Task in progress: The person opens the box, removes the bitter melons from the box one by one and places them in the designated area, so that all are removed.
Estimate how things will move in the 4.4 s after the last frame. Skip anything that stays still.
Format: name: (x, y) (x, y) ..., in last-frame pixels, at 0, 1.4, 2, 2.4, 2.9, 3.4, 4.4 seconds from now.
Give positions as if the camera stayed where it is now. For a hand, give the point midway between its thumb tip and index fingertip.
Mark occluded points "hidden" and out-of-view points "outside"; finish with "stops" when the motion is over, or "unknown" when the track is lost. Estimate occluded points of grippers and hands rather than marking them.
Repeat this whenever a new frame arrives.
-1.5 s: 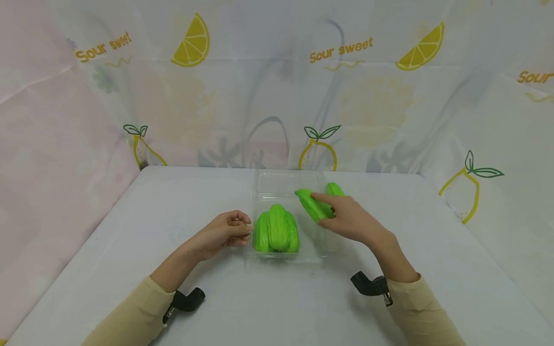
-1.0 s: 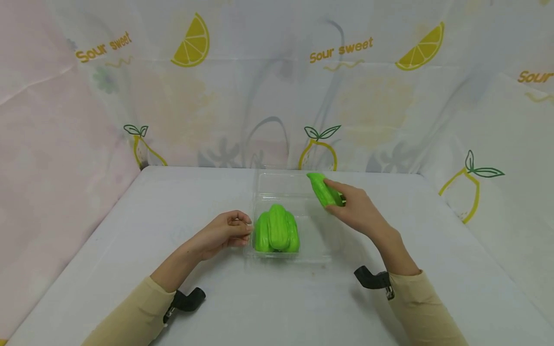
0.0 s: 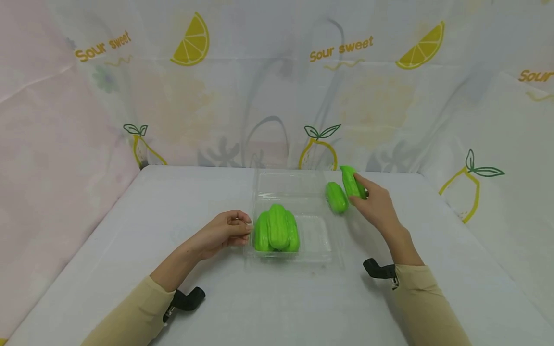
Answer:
green bitter melon: (352, 185) (353, 196) stops
right hand: (349, 184) (351, 196) (351, 194) (350, 190) (344, 186) (327, 187) (284, 213)

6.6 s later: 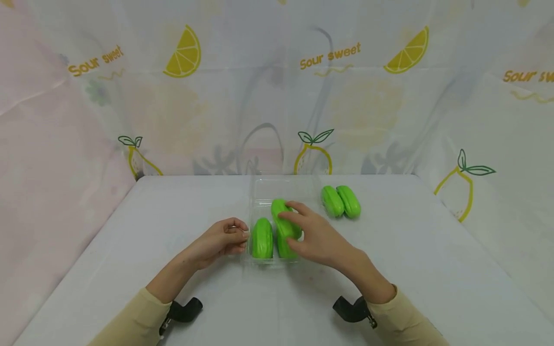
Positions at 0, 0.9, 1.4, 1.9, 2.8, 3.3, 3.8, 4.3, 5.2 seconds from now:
green bitter melon: (284, 219) (308, 198) (323, 188) (350, 178) (366, 189) (367, 194) (365, 199) stops
right hand: (278, 230) (301, 205) (317, 192) (344, 180) (363, 191) (365, 197) (363, 201) (363, 202) (359, 197)

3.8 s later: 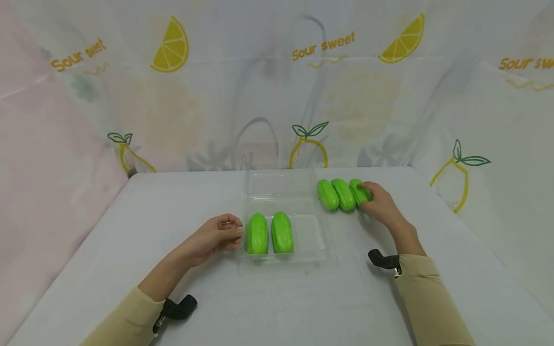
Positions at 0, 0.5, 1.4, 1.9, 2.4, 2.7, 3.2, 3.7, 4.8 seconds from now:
right hand: (358, 195) (359, 195) (354, 191) (327, 195) (304, 216) (291, 226) (281, 236) (272, 239) (283, 239)

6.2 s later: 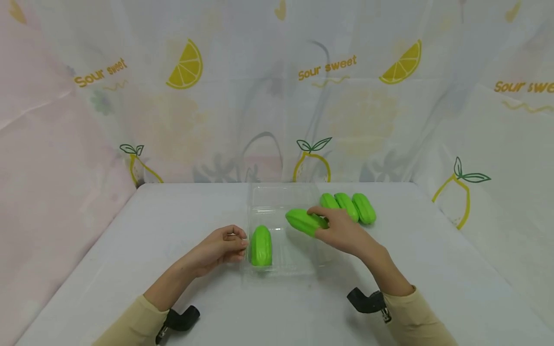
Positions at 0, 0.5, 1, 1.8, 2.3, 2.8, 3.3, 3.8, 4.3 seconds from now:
green bitter melon: (306, 222) (326, 206) (356, 189) (379, 198) (382, 202) (387, 204) (384, 208) stops
right hand: (309, 224) (332, 207) (362, 191) (382, 200) (385, 203) (390, 205) (386, 209) stops

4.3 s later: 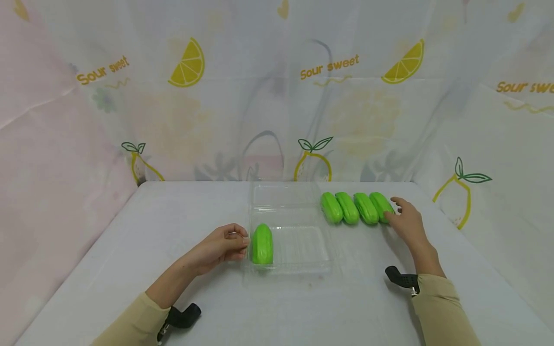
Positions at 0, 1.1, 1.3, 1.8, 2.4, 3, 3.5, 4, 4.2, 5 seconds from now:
green bitter melon: (262, 244) (262, 244) (262, 244) (262, 244) (262, 244) (262, 244) (261, 243) (261, 243) (262, 242) (269, 235)
right hand: (386, 206) (351, 194) (339, 197) (306, 213) (273, 237) (261, 245) (257, 251) (255, 248) (255, 248) (262, 241)

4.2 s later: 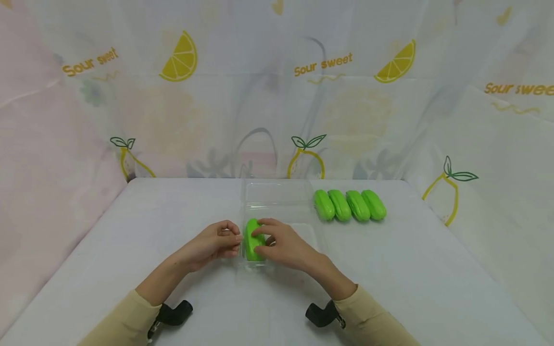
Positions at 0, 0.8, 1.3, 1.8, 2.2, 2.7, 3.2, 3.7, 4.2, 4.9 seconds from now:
green bitter melon: (255, 239) (263, 232) (269, 226) (277, 219) (287, 209) (299, 199) (317, 192) (336, 185) (352, 183) (376, 185)
right hand: (248, 245) (255, 239) (265, 229) (274, 220) (286, 210) (299, 200) (318, 192) (338, 185) (353, 182) (377, 186)

